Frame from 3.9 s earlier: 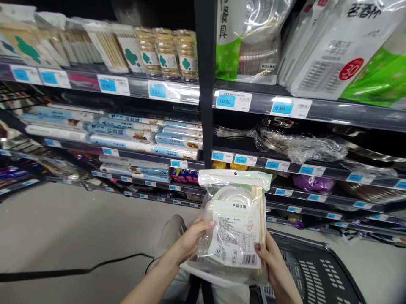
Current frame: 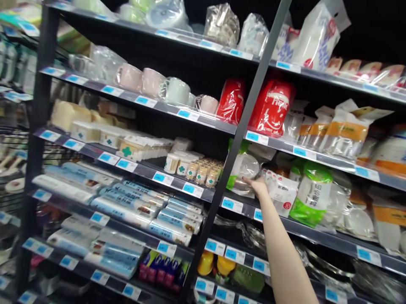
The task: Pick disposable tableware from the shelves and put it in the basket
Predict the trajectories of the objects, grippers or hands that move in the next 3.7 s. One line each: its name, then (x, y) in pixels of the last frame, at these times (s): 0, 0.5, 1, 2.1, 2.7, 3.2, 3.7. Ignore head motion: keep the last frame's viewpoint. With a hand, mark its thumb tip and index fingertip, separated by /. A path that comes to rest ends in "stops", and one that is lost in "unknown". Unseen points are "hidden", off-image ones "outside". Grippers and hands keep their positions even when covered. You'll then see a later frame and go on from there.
green and clear tableware set bag: hidden (249, 169) (269, 235) outside outside outside outside

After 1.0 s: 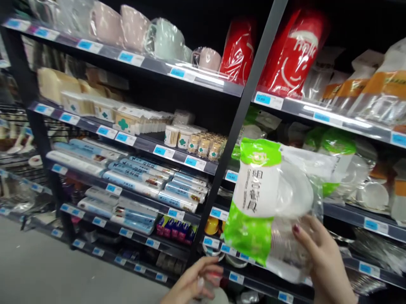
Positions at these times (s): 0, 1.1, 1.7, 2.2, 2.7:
green and clear tableware set bag: (276, 207) (230, 287) (223, 278) (190, 290) outside
left hand: (198, 279)/(217, 255) outside/(208, 271) outside/(208, 272) (177, 289)/(198, 277) outside/(217, 298)
right hand: (289, 222)/(290, 215) outside/(240, 292) outside/(244, 289) unknown

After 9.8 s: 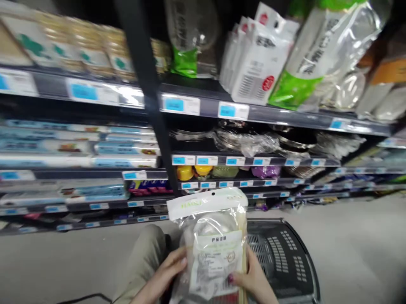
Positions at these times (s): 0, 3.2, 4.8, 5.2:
green and clear tableware set bag: (192, 35) hidden hidden (161, 248)

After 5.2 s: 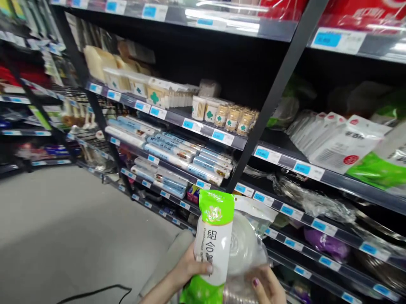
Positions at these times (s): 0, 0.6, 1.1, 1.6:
green and clear tableware set bag: (228, 253) (229, 258) (219, 249) (218, 257)
left hand: (213, 270)/(219, 242) (212, 270)/(211, 234) (220, 279)/(218, 245) (203, 244)/(204, 231)

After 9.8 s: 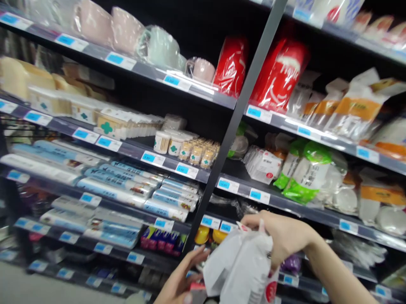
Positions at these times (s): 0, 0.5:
white pack of disposable cups: (241, 266) outside
left hand: (191, 284)/(208, 247) outside/(188, 303)
right hand: (272, 282)/(246, 241) (194, 276)/(201, 254)

